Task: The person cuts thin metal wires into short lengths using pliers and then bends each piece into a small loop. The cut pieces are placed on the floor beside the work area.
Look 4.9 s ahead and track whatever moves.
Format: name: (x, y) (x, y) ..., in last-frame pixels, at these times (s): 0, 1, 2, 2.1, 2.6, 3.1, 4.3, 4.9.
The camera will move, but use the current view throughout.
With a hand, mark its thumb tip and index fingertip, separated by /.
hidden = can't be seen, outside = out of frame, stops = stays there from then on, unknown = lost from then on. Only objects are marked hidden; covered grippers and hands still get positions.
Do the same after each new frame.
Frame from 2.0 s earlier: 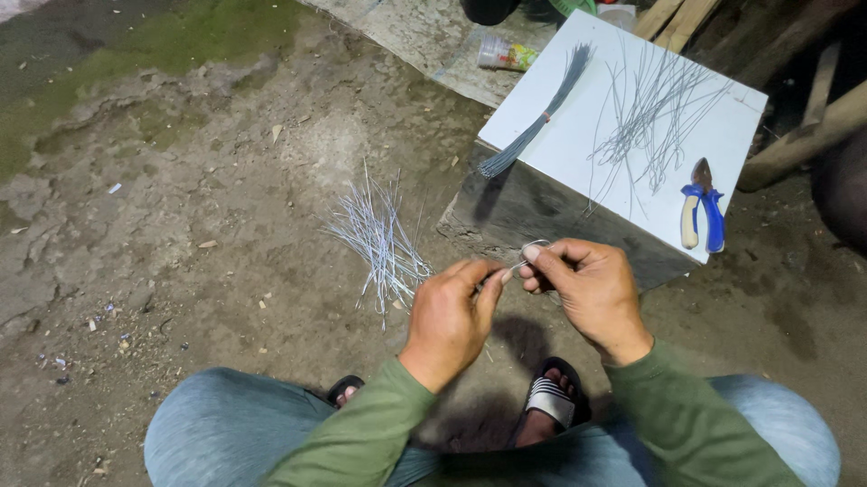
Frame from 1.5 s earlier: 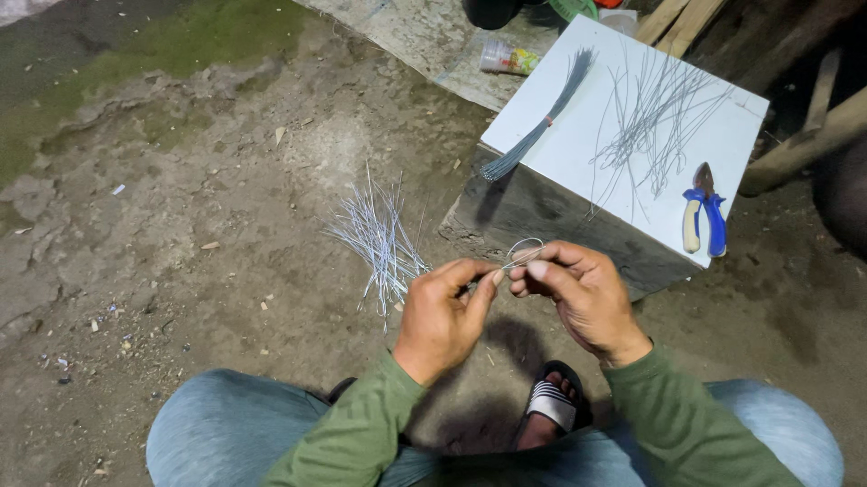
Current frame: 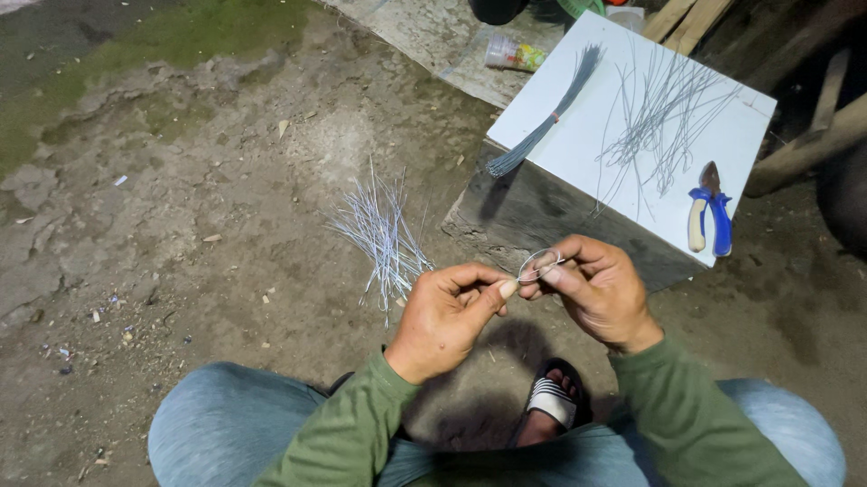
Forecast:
thin looped metal wire: (524, 275) (490, 261) (503, 275) (499, 272) (493, 263) (493, 286) (484, 270) (477, 273)
left hand: (509, 290)/(519, 288) (477, 275)/(477, 268) (482, 288)/(483, 283) (482, 279)/(481, 275) (477, 270)/(476, 264) (481, 299)/(480, 292) (468, 278)/(470, 270) (463, 286)/(457, 281)
right hand: (553, 268)/(544, 267) (493, 291)/(495, 277) (510, 288)/(504, 285) (508, 289)/(503, 283) (499, 282)/(501, 272) (506, 283)/(515, 274) (489, 286)/(483, 287) (481, 295)/(490, 284)

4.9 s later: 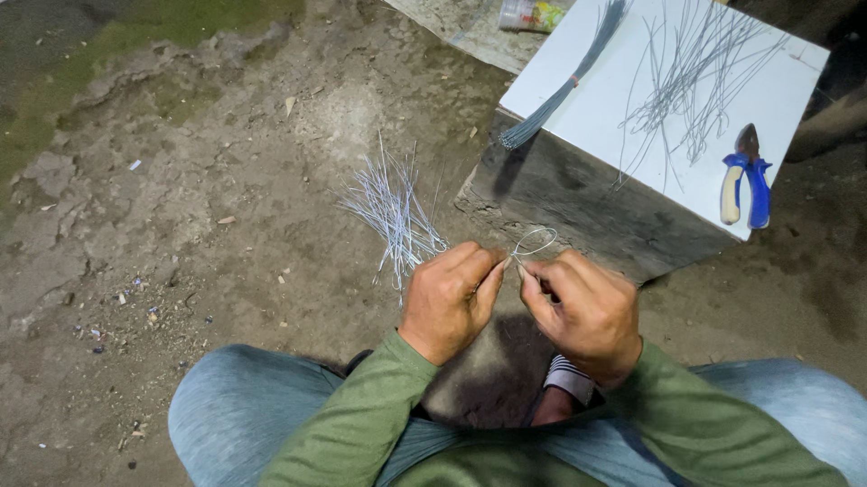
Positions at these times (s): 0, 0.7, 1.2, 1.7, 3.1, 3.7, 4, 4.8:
thin looped metal wire: (518, 254) (524, 294) (531, 294) (532, 278) (523, 285) (519, 292) (521, 298) (519, 288)
left hand: (503, 268)/(497, 263) (508, 302)/(512, 292) (514, 310)/(513, 300) (511, 289)/(516, 276) (503, 292)/(499, 287) (506, 297)/(502, 294) (510, 306)/(502, 300) (500, 294)/(494, 288)
right hand: (522, 277)/(532, 266) (525, 280)/(524, 280) (533, 281)/(537, 300) (550, 287)/(544, 261) (536, 300)/(536, 278) (528, 301)/(529, 283) (534, 300)/(536, 295) (544, 273)/(535, 294)

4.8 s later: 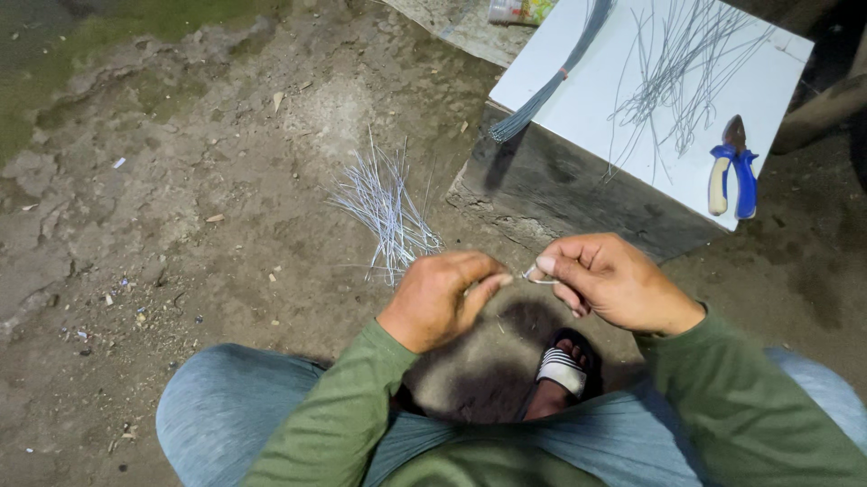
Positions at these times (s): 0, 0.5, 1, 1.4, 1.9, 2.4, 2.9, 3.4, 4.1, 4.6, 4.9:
thin looped metal wire: (524, 277) (480, 226) (448, 219) (416, 125) (456, 129) (472, 157) (496, 159) (497, 164) (507, 163) (505, 148) (496, 152)
pliers with blue and cream handles: (733, 162) (733, 162) (733, 162) (742, 154) (773, 146) (574, 212) (508, 242) (507, 244) (514, 242) (520, 227) (511, 231)
left hand: (506, 284)/(499, 278) (526, 280)/(503, 262) (480, 245)/(488, 248) (462, 232)/(456, 224) (442, 225)/(438, 215) (438, 219)/(436, 212) (454, 214)/(452, 209) (457, 215)/(463, 219) (457, 216)/(471, 223) (466, 211)/(451, 191) (461, 214)/(453, 194)
right hand: (548, 262)/(540, 284) (548, 237)/(528, 247) (582, 207)/(588, 197) (706, 177)/(763, 151) (772, 118)/(781, 137) (563, 235)/(567, 245) (502, 267)/(502, 245) (504, 270)/(509, 256) (513, 268)/(513, 249) (523, 252)/(522, 235) (511, 256)/(513, 241)

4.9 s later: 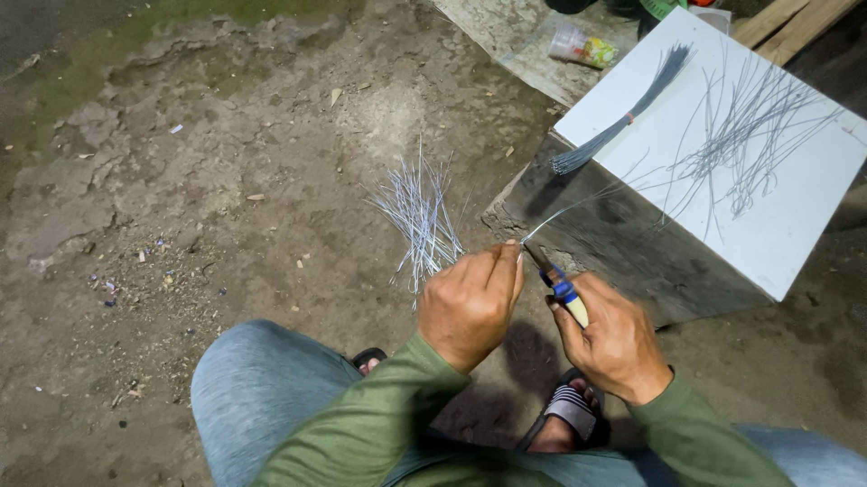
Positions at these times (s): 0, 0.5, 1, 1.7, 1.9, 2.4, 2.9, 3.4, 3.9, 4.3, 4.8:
thin looped metal wire: (566, 210) (575, 217) (587, 216) (585, 203) (586, 202) (591, 197) (555, 202) (499, 219) (535, 244) (566, 316) (582, 363)
pliers with blue and cream handles: (559, 284) (555, 293) (557, 294) (554, 297) (554, 297) (555, 294) (784, 205) (808, 248) (800, 242) stops
left hand: (519, 262)/(515, 241) (508, 275)/(513, 245) (512, 266)/(512, 255) (509, 264)/(517, 261) (506, 263)/(515, 264) (501, 262)/(510, 266) (504, 267)/(519, 261) (484, 255)/(490, 254) (517, 270)/(510, 264) (557, 325)/(548, 315) (556, 364)/(555, 360)
right hand: (555, 309)/(559, 294) (544, 319)/(544, 302) (548, 314)/(557, 306) (541, 319)/(544, 308) (544, 319)/(548, 307) (550, 321)/(556, 307) (761, 228)/(789, 240) (803, 252)/outside (772, 206)/(799, 190) (579, 323)/(567, 298) (610, 384)/(596, 374)

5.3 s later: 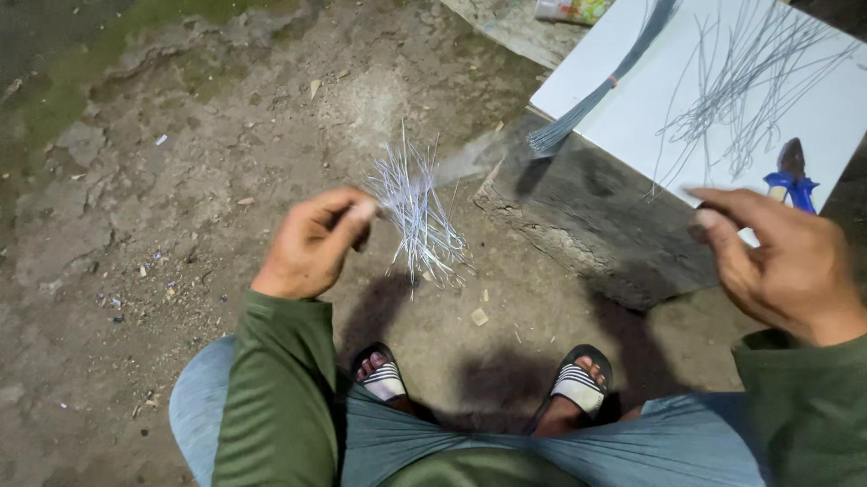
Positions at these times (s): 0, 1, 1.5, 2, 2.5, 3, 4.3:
thin metal wire: hidden hidden hidden hidden (784, 190) (806, 167) (722, 240)
left hand: (371, 209)/(386, 212) (608, 317)/(590, 317) unknown
right hand: (696, 226)/(687, 199) (725, 202)/(725, 189) (659, 192)/(684, 196) (682, 195)/(697, 200) (783, 228)/(794, 231) (771, 244)/(777, 247) (724, 263)/(712, 251)

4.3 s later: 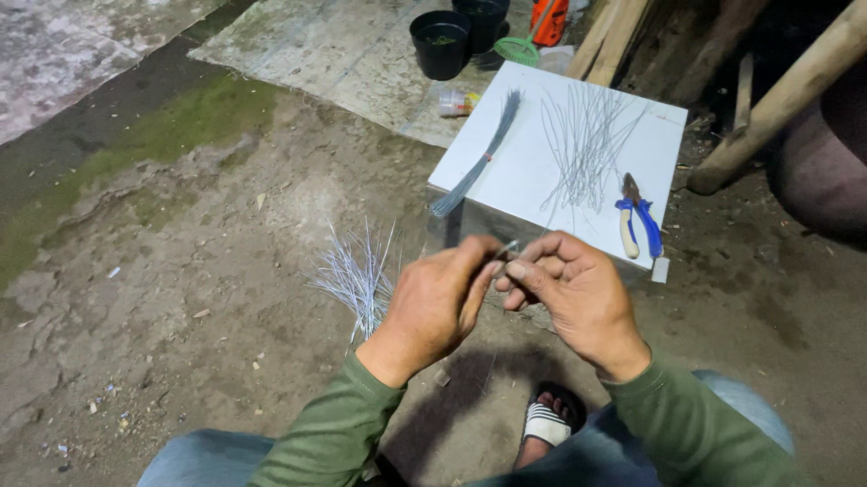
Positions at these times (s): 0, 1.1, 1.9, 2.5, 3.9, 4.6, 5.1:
thin metal wire: (507, 250) (495, 263) (477, 277) (474, 284) (463, 282) (464, 309) (462, 290)
left hand: (494, 267)/(493, 248) (482, 297)/(474, 271) (452, 300)/(453, 290) (452, 304)/(452, 293) (448, 296)/(454, 295) (459, 323)/(455, 319) (444, 300)/(447, 295)
right hand: (522, 266)/(517, 260) (526, 249)/(524, 254) (516, 263)/(500, 269) (505, 273)/(490, 277) (469, 298)/(469, 283) (473, 308)/(472, 298) (470, 303)/(466, 302)

